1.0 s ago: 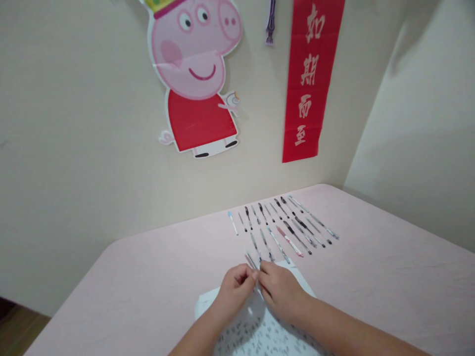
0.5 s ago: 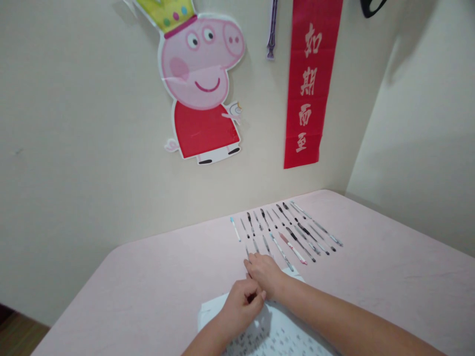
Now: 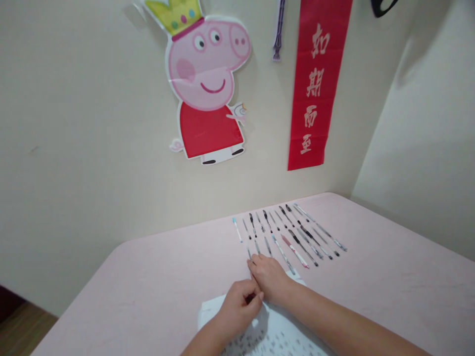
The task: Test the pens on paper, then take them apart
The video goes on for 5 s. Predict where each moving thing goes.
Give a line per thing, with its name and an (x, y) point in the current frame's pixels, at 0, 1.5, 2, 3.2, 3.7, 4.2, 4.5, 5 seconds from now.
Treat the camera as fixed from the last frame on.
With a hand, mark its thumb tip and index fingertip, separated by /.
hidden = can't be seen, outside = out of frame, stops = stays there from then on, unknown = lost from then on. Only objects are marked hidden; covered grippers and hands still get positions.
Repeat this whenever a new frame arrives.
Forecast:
clear pen with black end: (250, 257) (250, 262) (250, 262) (203, 258) (161, 251) stops
white pen with blue cap: (237, 229) (237, 229) (237, 229) (237, 229) (237, 229) (237, 229) (238, 226) (200, 232)
left hand: (260, 297)/(255, 306) (243, 303)/(249, 294) (241, 303)/(248, 293) (199, 268)/(197, 271) (153, 261)/(155, 262) (189, 241)/(185, 243) (241, 233)/(235, 236) (198, 243)/(195, 246)
right hand: (254, 278)/(249, 267) (257, 296)/(257, 300) (256, 293)/(258, 301) (255, 300)/(259, 308) stops

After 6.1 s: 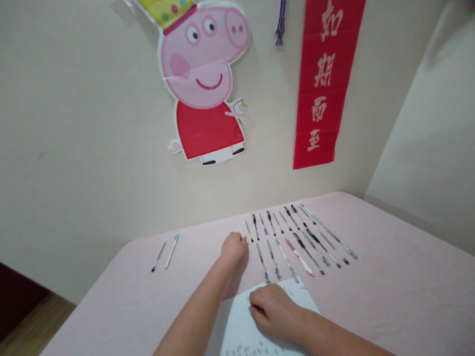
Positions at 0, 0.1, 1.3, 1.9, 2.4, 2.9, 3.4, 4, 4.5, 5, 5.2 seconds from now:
clear pen with black end: (249, 230) (248, 229) (185, 244) (190, 242) (190, 242) (190, 242) (190, 242) (186, 241) (178, 243) (176, 251) (176, 251)
translucent grey pen: (262, 262) (262, 262) (262, 262) (263, 261) (231, 248) (214, 244) (191, 238) (195, 240) stops
left hand: (243, 237)/(239, 241) (251, 234)/(246, 235) (182, 255)/(183, 253) (260, 262)/(253, 264) (230, 259)/(226, 262) unknown

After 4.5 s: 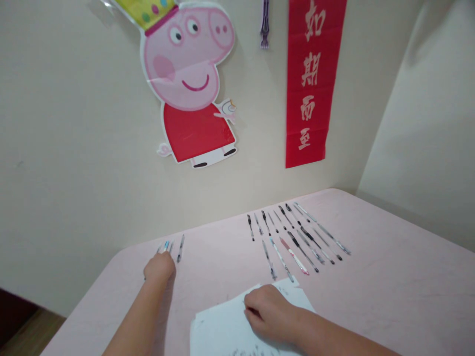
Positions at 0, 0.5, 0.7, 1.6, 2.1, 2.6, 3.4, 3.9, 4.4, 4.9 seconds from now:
black-capped gel pen: (251, 227) (251, 227) (251, 227) (188, 242) (187, 246) stops
translucent grey pen: (269, 260) (269, 260) (269, 260) (269, 260) (269, 260) (256, 249) (193, 235) (193, 242) stops
white and pale blue patterned pen: (281, 259) (281, 259) (281, 259) (281, 259) (281, 259) (281, 259) (281, 259) (281, 259) (269, 249) (187, 273)
left hand: (166, 260)/(168, 262) (220, 237)/(220, 231) (249, 232)/(246, 231) (191, 253)/(187, 255) (222, 242)/(216, 243) (256, 261)/(252, 261) (193, 245)/(194, 246) (254, 245)/(247, 245) (270, 259)/(265, 258) (183, 282)/(183, 286)

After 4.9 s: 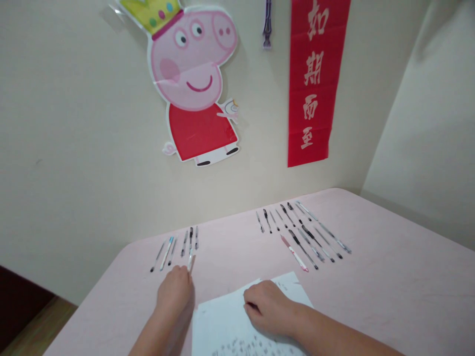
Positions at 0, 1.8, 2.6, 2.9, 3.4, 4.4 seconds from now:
white and pale blue patterned pen: (191, 266) (130, 306) stops
translucent grey pen: (260, 222) (254, 227) (150, 293) (151, 290) (142, 297) (142, 297)
pink and white pen: (295, 253) (295, 253) (295, 253) (295, 253) (284, 242) hidden
left hand: (186, 275)/(187, 279) (250, 240)/(256, 241) (140, 323)/(148, 322) (144, 315)/(150, 317) (185, 307)/(189, 300) unknown
right hand: (249, 307)/(252, 312) (248, 308)/(251, 312) (249, 305)/(252, 312) (249, 306)/(252, 312) (284, 249)/(283, 246) (228, 275)/(222, 263)

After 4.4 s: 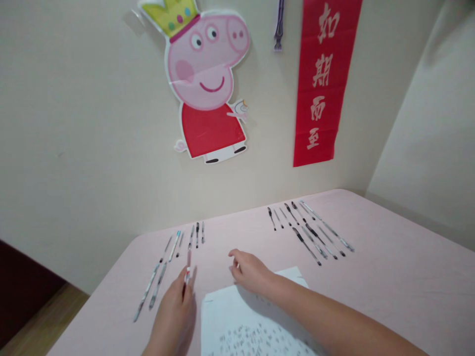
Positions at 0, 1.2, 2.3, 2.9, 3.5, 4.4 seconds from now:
black-capped gel pen: (272, 219) (184, 271) (179, 270) stops
clear pen with black end: (278, 219) (278, 219) (278, 214) (195, 269) (190, 283) (188, 267)
clear pen with black end: (285, 217) (285, 217) (285, 217) (285, 217) (285, 217) (257, 220)
right hand: (234, 267)/(229, 256) (183, 302)/(184, 295) (282, 224)/(278, 218) (196, 293)/(196, 288) (192, 281)/(192, 276) (259, 231)/(258, 226)

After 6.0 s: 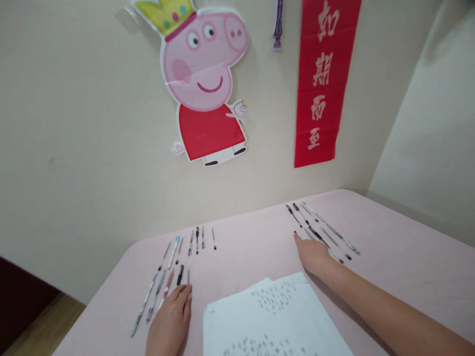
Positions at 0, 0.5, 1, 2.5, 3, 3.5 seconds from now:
black-capped gel pen: (300, 237) (235, 275) (198, 279) (197, 271) stops
black-capped gel pen: (294, 216) (294, 216) (294, 216) hidden (221, 234) (221, 234)
left hand: (187, 297)/(191, 288) (185, 297)/(191, 288) (186, 297)/(192, 288) (201, 305)/(204, 289) stops
right hand: (308, 248)/(297, 233) (236, 276)/(232, 274) (196, 294)/(196, 289) unknown

